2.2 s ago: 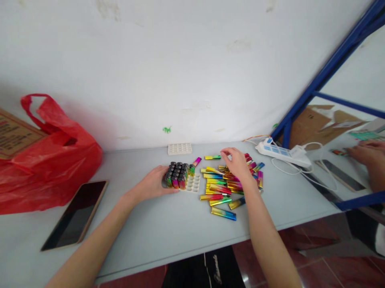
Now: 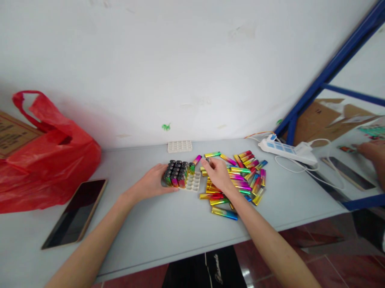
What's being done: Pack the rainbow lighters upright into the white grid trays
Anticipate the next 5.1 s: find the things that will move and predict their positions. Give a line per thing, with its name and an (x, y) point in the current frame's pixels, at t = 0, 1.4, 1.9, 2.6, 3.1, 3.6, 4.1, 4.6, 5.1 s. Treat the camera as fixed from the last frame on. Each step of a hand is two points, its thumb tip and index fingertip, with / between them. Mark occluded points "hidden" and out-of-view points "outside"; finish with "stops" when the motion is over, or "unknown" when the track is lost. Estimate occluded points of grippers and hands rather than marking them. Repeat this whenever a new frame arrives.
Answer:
gold metallic lighter: (209, 162) (191, 171) stops
magenta and gold lighter: (197, 160) (197, 160) (197, 160) (202, 165) (205, 163) (204, 164) (209, 167) (209, 168) (205, 167)
right hand: (200, 159)/(212, 170) (191, 175)/(192, 174) (204, 160)/(201, 162) (201, 165)/(201, 164) (202, 158)/(206, 165) (200, 159)/(201, 167) (205, 156)/(210, 174) (205, 157)/(209, 175) (205, 156)/(198, 169)

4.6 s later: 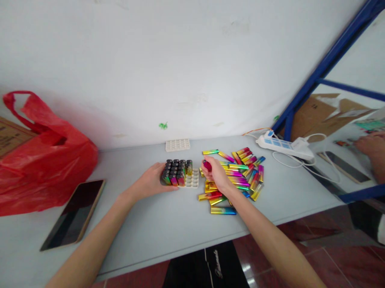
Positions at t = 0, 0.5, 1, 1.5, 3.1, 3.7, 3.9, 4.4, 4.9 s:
magenta and gold lighter: (207, 166) (203, 164) (195, 173) (189, 173) stops
blue and gold lighter: (223, 210) (223, 210) (223, 210) (223, 210) (221, 157) (205, 163) (207, 162) (207, 162) (202, 159)
right hand: (202, 155)/(207, 173) (202, 154)/(196, 167) (191, 167)/(194, 171) (186, 174)/(191, 173) (217, 148)/(214, 154) (201, 152)/(205, 169) (203, 149)/(207, 168) (203, 150)/(207, 167) (201, 155)/(197, 164)

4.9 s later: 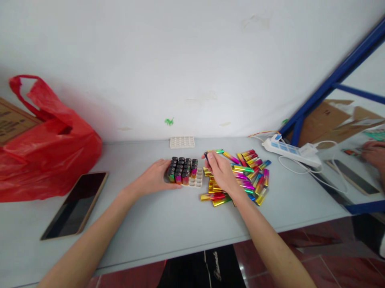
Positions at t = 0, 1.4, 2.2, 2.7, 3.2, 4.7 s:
blue and gold lighter: (208, 158) (193, 175) (193, 175) (193, 175) (193, 175) hidden
blue and gold lighter: hidden hidden (227, 151) (217, 155) (214, 164) (197, 177)
right hand: (208, 154)/(202, 163) (221, 156)/(219, 157) (229, 144)/(233, 147) (210, 155)/(210, 154) (210, 152)/(215, 172) (193, 175)/(202, 176)

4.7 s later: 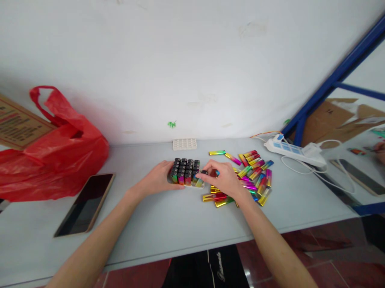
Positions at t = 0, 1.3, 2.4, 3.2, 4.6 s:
green and gold lighter: (217, 153) (216, 153) (216, 157) (217, 159) (202, 164)
right hand: (195, 176)/(204, 176) (219, 155)/(214, 150) (205, 156)/(215, 166) (208, 159)/(216, 168) (199, 169)/(202, 169)

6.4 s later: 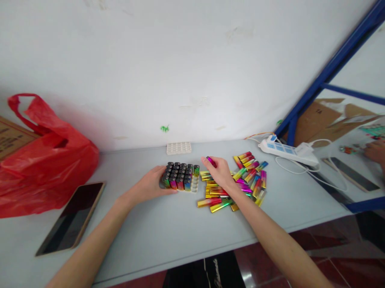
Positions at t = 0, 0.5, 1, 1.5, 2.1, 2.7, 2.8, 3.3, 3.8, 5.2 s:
magenta and gold lighter: (211, 162) (212, 163) (210, 159) (200, 170) (195, 171) stops
blue and gold lighter: hidden hidden hidden hidden (209, 172) (210, 162) (212, 160) (212, 160) (208, 166) (200, 173)
right hand: (201, 159)/(211, 170) (202, 161)/(212, 171) (202, 160)/(202, 163) (197, 172)/(202, 177) (215, 168)/(214, 166) (210, 160)/(210, 157) (212, 153)/(211, 153) (209, 149)/(210, 165) (204, 157)/(209, 173) (197, 175)/(200, 176)

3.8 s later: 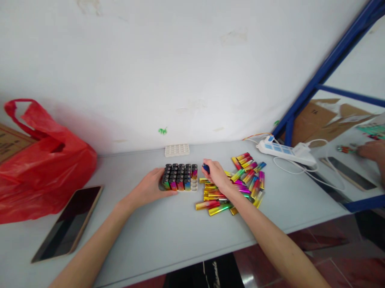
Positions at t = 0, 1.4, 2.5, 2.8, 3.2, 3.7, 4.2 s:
blue and gold lighter: (206, 168) (198, 175) (195, 178) stops
green and gold lighter: (220, 208) (220, 208) (219, 211) (216, 208) (231, 176) (211, 163) (211, 167)
right hand: (202, 159)/(207, 174) (195, 177)/(199, 178) (228, 211)/(224, 205) (226, 207)/(224, 205) (241, 165)/(236, 168) (208, 149)/(208, 153) (208, 156)/(213, 173)

